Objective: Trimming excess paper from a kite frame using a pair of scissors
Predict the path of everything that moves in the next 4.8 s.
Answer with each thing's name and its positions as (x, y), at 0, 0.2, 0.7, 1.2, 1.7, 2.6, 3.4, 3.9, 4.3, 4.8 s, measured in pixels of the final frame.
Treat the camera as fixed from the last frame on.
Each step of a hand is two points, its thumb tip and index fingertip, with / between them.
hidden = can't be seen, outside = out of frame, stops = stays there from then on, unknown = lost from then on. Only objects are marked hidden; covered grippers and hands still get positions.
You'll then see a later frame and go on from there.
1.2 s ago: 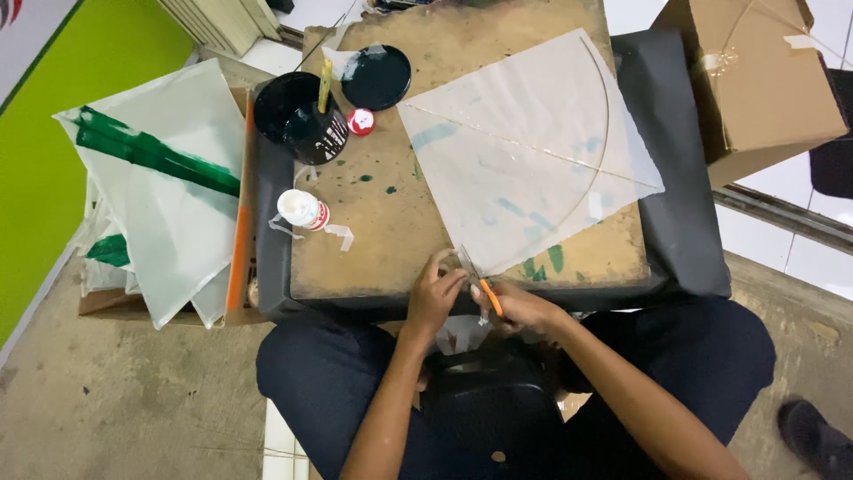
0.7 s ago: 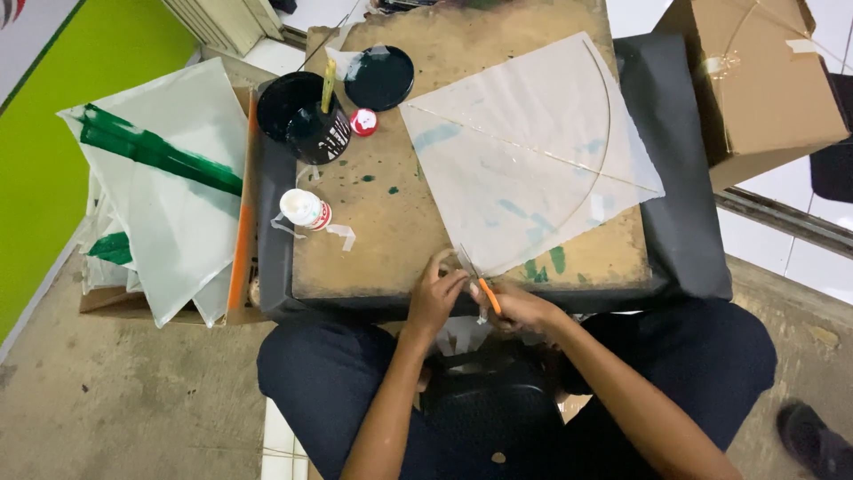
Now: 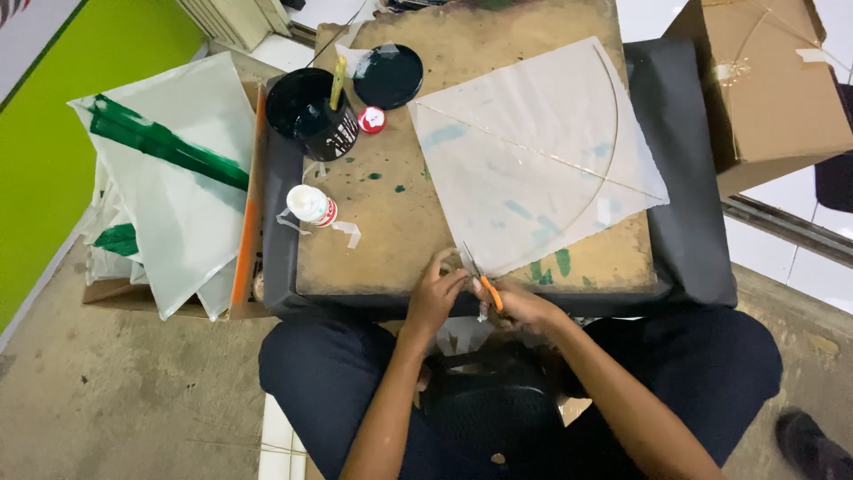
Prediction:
orange-handled scissors: (486, 284) (486, 284) (486, 286) (483, 286) (480, 285) (479, 284) (476, 282) (475, 281) (475, 275) (472, 272)
left hand: (467, 276)/(467, 276) (466, 275)/(465, 275) (462, 260)/(456, 260) (461, 269)/(461, 270) (461, 272)/(462, 272) (461, 269)/(456, 273) stops

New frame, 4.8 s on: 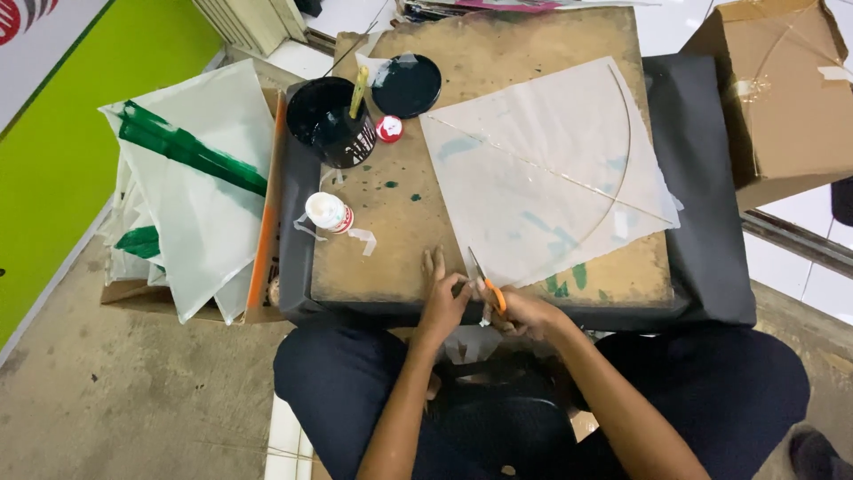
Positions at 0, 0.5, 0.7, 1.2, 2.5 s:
orange-handled scissors: (489, 284) (487, 282) (486, 282) (483, 282) (563, 221)
right hand: (476, 298)/(484, 318) (474, 294)/(484, 318) (476, 303)/(488, 319) (472, 295)/(481, 318) (532, 222)/(545, 196)

